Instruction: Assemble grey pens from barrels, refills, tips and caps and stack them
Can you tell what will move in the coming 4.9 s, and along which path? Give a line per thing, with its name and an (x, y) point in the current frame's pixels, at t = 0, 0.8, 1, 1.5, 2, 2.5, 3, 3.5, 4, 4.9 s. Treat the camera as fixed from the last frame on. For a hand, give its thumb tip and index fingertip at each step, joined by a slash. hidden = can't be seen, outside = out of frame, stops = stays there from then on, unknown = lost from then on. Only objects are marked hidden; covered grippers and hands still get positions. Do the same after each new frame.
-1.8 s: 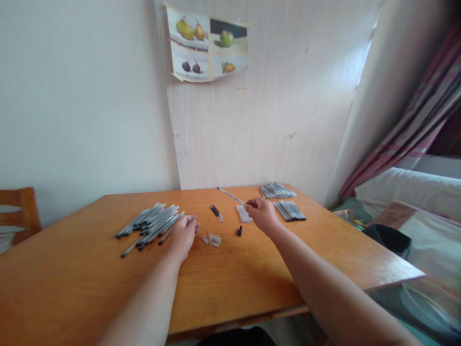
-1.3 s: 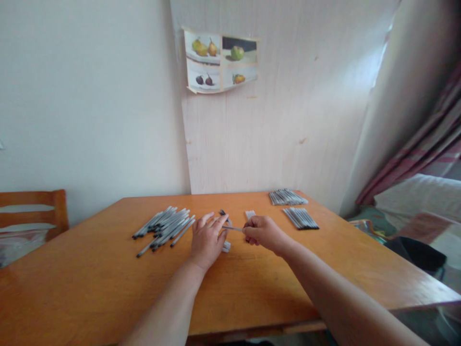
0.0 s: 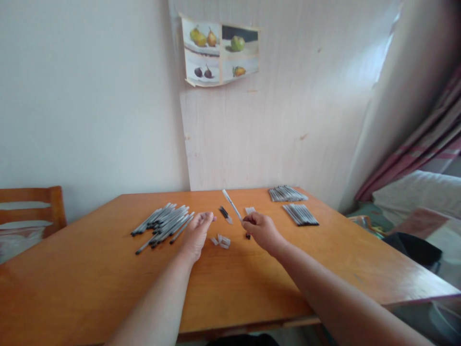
grey pen with black tip: (234, 207) (310, 201) (309, 210) (310, 211) (308, 210) (308, 211) (309, 211) (310, 211) (309, 210) hidden
right hand: (244, 224)/(244, 227) (317, 214)/(313, 218) (316, 218)/(313, 223) (314, 220)/(311, 225) (312, 220)/(309, 224) (313, 220)/(309, 224) (315, 220)/(310, 222) (315, 219)/(310, 221) (313, 219)/(308, 221) (308, 219)/(303, 220)

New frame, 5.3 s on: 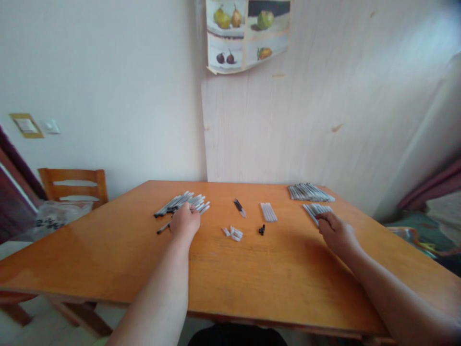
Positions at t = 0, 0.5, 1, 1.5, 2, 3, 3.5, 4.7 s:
translucent grey pen barrel: (273, 211) (273, 211) (273, 211) (273, 211) (276, 211) (232, 213) (216, 207) (218, 206)
left hand: (196, 212)/(196, 210) (197, 220)/(199, 219) (203, 217)/(203, 215) (215, 214)/(216, 216) (217, 214)/(218, 216) (234, 217)/(234, 215) (215, 212)/(215, 214) (221, 209)/(220, 215)
right hand: (320, 222)/(315, 220) (303, 215)/(298, 211) (281, 211)/(278, 209) (276, 212)/(276, 215) (280, 217)/(282, 220) (234, 214)/(237, 216) (248, 213)/(248, 214) (239, 215)/(242, 219)

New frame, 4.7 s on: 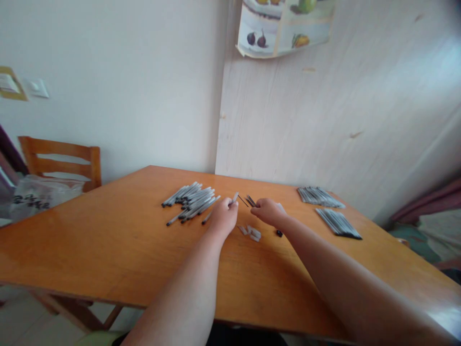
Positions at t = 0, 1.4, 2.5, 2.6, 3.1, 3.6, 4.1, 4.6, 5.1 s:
translucent grey pen barrel: (233, 201) (253, 208) (258, 218) stops
thin black ink refill: (245, 202) (284, 195) (281, 202) (280, 203) (268, 211) (262, 213) hidden hidden hidden
left hand: (237, 204)/(236, 210) (257, 214)/(256, 216) (263, 222)/(262, 225) stops
right hand: (254, 212)/(256, 216) (311, 189)/(309, 191) (303, 191)/(305, 193) (302, 191)/(304, 193) (274, 207)/(274, 208) (273, 211)/(267, 210) (280, 209)/(276, 207) (287, 236)/(282, 234) (286, 236)/(282, 233)

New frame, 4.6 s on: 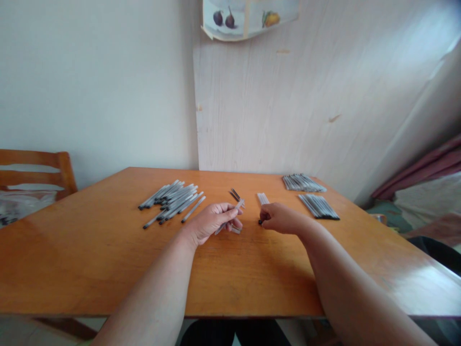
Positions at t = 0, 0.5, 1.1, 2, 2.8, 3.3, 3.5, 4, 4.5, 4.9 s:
translucent grey pen barrel: (232, 214) (233, 214) (232, 213) (235, 212) (237, 214) (239, 215) stops
small black pen tip: (261, 221) (262, 220) (254, 215) (250, 203) (250, 204) (249, 207) stops
left hand: (240, 212)/(241, 215) (239, 212)/(241, 216) (239, 212)/(242, 215) (241, 213)/(242, 218) (242, 217)/(243, 222) (242, 218)/(244, 223) (242, 219)/(244, 225) (242, 217)/(243, 223) (242, 219)/(243, 226) (244, 220)/(244, 227)
right hand: (268, 225)/(264, 224) (268, 226)/(264, 223) (255, 217)/(256, 215) (252, 203)/(253, 203) (251, 204)/(253, 205) (250, 206)/(251, 206) (249, 208)/(250, 208) (251, 207)/(249, 207) (249, 206)/(252, 214) (248, 201)/(256, 218)

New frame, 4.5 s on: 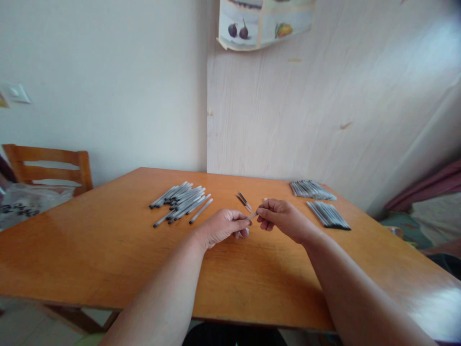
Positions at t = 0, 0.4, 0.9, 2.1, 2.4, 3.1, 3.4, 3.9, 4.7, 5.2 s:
translucent grey pen barrel: (249, 219) (250, 220) (250, 220) (249, 219) (249, 218) (249, 213) (250, 214) (251, 210) (252, 212) (257, 205)
small black pen tip: (257, 213) (259, 213) (258, 214) (256, 212) (256, 212) (261, 205) hidden hidden hidden hidden
left hand: (250, 223)/(251, 230) (252, 224)/(251, 231) (252, 225)/(250, 232) (250, 223)/(251, 229) (251, 222)/(251, 228) (248, 217)/(247, 224) (249, 219)/(245, 222) (246, 214)/(247, 222) (251, 220)/(245, 222) (232, 216)/(236, 213)
right hand: (257, 211)/(260, 218) (257, 205)/(264, 222) (256, 211)/(263, 220) (257, 209)/(261, 217) (256, 206)/(260, 218) (262, 200)/(265, 211) (260, 200)/(264, 212) (264, 197)/(266, 208) (264, 197)/(264, 208) (275, 192)/(275, 199)

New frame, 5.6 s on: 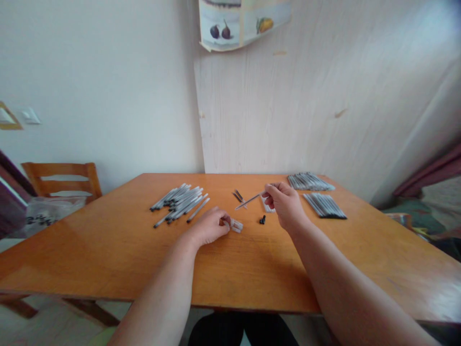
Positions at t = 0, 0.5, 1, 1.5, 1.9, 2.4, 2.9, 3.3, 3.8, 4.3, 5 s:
translucent grey pen barrel: (251, 199) (251, 199) (245, 201) (238, 197) (234, 198) (227, 204) stops
small clear pen cap: (228, 222) (228, 217) (217, 204) (214, 200) (216, 200) (211, 200) (215, 199) stops
left hand: (227, 227)/(230, 225) (229, 219)/(230, 220) (216, 201)/(219, 203) (211, 200)/(214, 198) (214, 200)/(215, 198) (211, 197)/(213, 198) (218, 197)/(220, 199) stops
right hand: (267, 185)/(268, 192) (268, 185)/(269, 192) (262, 187)/(264, 194) (256, 189)/(258, 192) (253, 191)/(255, 194) (241, 208)/(244, 206) (236, 214)/(233, 213) (237, 216)/(233, 217) (236, 216)/(232, 216) (238, 214)/(235, 217) (239, 217)/(236, 219)

